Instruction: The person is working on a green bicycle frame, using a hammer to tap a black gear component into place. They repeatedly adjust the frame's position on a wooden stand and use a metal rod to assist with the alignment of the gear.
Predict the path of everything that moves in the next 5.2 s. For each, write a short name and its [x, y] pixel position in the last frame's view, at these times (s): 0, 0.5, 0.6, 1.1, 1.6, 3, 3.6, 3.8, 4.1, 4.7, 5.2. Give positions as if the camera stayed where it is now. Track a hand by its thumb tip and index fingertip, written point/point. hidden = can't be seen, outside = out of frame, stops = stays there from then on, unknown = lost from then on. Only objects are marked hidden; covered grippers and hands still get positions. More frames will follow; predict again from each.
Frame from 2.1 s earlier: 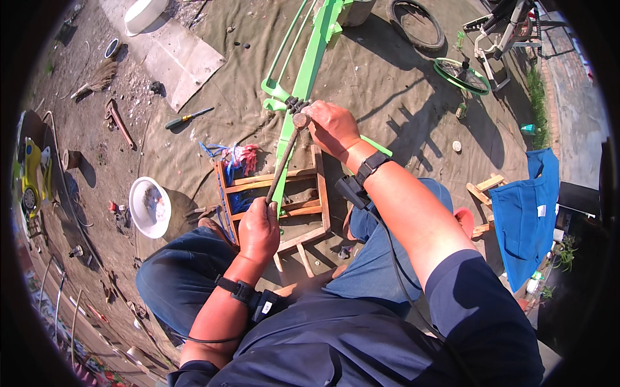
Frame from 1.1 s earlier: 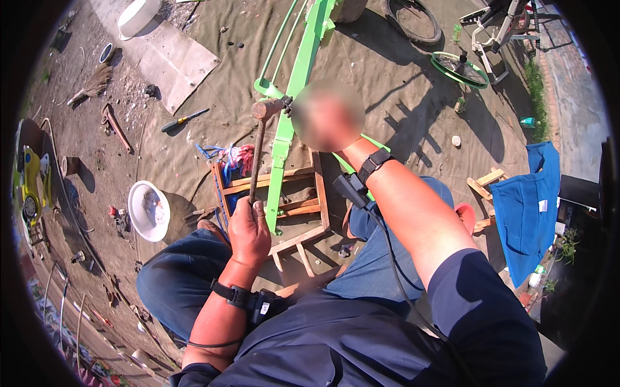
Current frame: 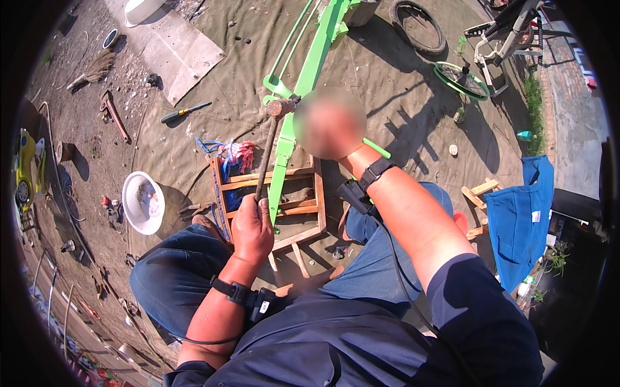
hammer with metal handle: [267, 153] [280, 158] [277, 156] [277, 155] [266, 155] [266, 153] [281, 158] [278, 157] [275, 155] [269, 153] [268, 156]

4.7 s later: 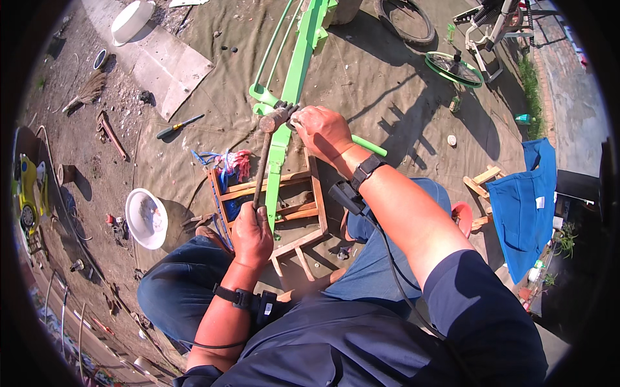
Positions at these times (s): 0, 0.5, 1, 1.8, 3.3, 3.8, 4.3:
hammer with metal handle: [263, 164] [262, 167] [275, 168] [251, 170] [269, 171] [278, 168] [277, 164]
short thin metal rod: [293, 120] [296, 123] [316, 130] [340, 138] hidden hidden hidden
left hand: [263, 209]/[260, 211] [263, 212]/[260, 213] [268, 214]/[265, 214] [260, 203]/[264, 213] [286, 202]/[289, 197] [294, 197]/[297, 200] [291, 195]/[295, 199]
right hand: [298, 124]/[297, 120] [301, 127]/[300, 122] [299, 130]/[298, 123] [335, 140]/[335, 146] [325, 140]/[334, 161] [321, 147]/[335, 156] [329, 138]/[337, 157]

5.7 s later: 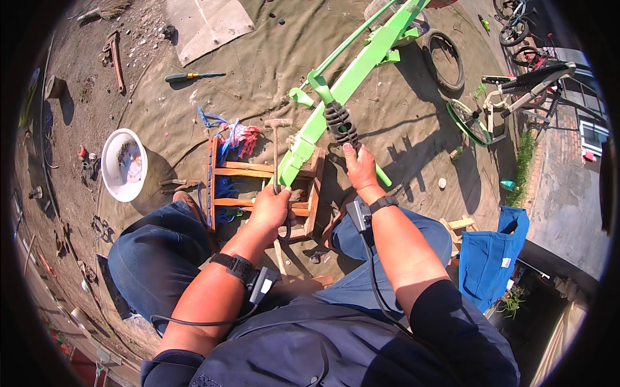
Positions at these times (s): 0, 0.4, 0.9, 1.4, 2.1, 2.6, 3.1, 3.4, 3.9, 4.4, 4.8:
hammer with metal handle: [276, 160] [268, 160] [259, 161] [258, 163] [257, 163] [260, 162] [257, 156] stops
short thin metal rod: hidden hidden hidden hidden hidden hidden [378, 120] [366, 121] [356, 124] stops
left hand: [290, 190]/[289, 197] [284, 187]/[283, 194] [274, 188]/[272, 193] [273, 189]/[272, 195] [273, 189]/[272, 195] [277, 185]/[272, 190] [275, 184]/[269, 186] stops
right hand: [343, 146]/[350, 152] [353, 136]/[345, 150] [349, 136]/[344, 151] [347, 134]/[344, 147] [348, 132]/[341, 143] [354, 135]/[345, 141] [376, 116]/[376, 120] [362, 121]/[362, 118] [355, 128]/[356, 122] stops

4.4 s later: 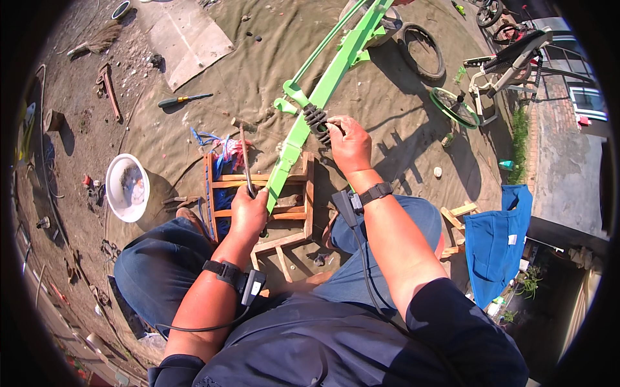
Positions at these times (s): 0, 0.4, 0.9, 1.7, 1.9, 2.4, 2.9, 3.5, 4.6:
hammer with metal handle: [246, 163] [247, 164] [248, 163] [250, 161] [251, 160] [295, 159] [286, 155] [288, 157] [302, 164]
left hand: [266, 189]/[261, 193] [267, 189]/[262, 192] [268, 189]/[262, 191] [269, 193]/[260, 194] [266, 193]/[259, 196] [275, 212]/[271, 206] [271, 211]/[266, 204] [271, 210]/[267, 204] [278, 213]/[272, 207]

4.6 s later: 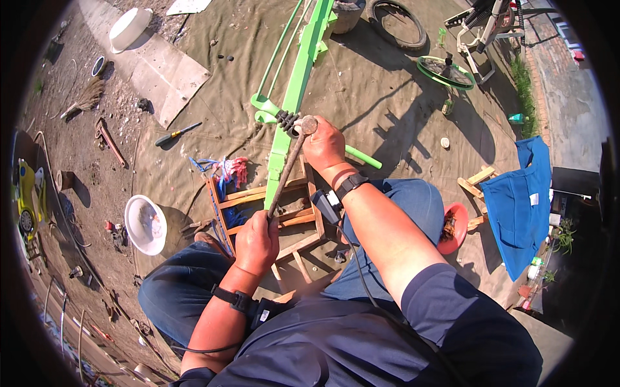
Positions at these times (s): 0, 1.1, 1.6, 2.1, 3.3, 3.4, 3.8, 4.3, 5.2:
hammer with metal handle: [288, 170] [270, 170] [282, 175] [284, 176] [235, 182] [236, 186] [242, 199] [246, 198] [250, 201]
short thin metal rod: hidden [296, 133] hidden hidden [346, 135] [345, 147] [334, 166] [333, 167] [334, 160]
left hand: [275, 222]/[269, 218] [267, 223]/[263, 218] [273, 225]/[269, 221] [274, 227]/[269, 223] [253, 207]/[255, 214] [253, 208]/[254, 215] [254, 217]/[252, 213] [257, 222]/[246, 210] [275, 217]/[265, 218]
right hand: [308, 126]/[302, 123] [301, 133]/[296, 129] [302, 132]/[298, 127] [304, 133]/[299, 127] [341, 137]/[344, 141] [336, 148]/[337, 156] [322, 153]/[332, 167] [323, 150]/[331, 165] [325, 162]/[327, 167]

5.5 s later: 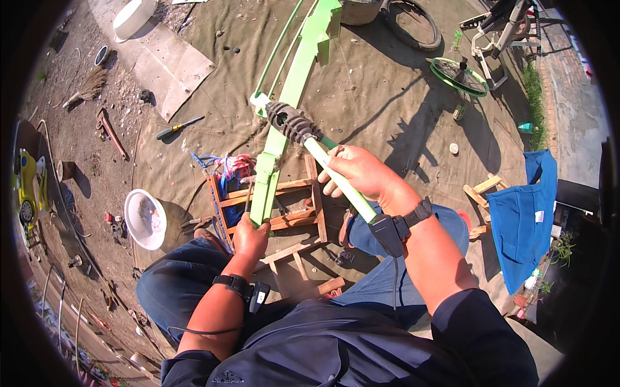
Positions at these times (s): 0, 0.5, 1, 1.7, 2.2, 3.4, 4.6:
hammer with metal handle: [248, 201] [248, 200] [247, 199] [248, 203] [249, 206] [252, 216] [252, 216]
green bicycle frame: [295, 82] [277, 71] [253, 83] [247, 104] [240, 110] [245, 104] [245, 104]
short thin metal rod: [334, 157] [347, 125] [365, 80] [275, 86] [290, 81] [319, 158] [239, 259]
left hand: [263, 222]/[255, 219] [252, 224]/[248, 222] [271, 214]/[268, 219] [276, 225]/[277, 226] [268, 216]/[270, 213] [278, 237]/[280, 237] [181, 335]/[188, 330]
right hand: [327, 157]/[323, 164] [381, 130]/[383, 131] [390, 90]/[369, 86] [267, 117]/[273, 102] [293, 98]/[290, 96] [315, 165]/[314, 165] [228, 274]/[243, 260]

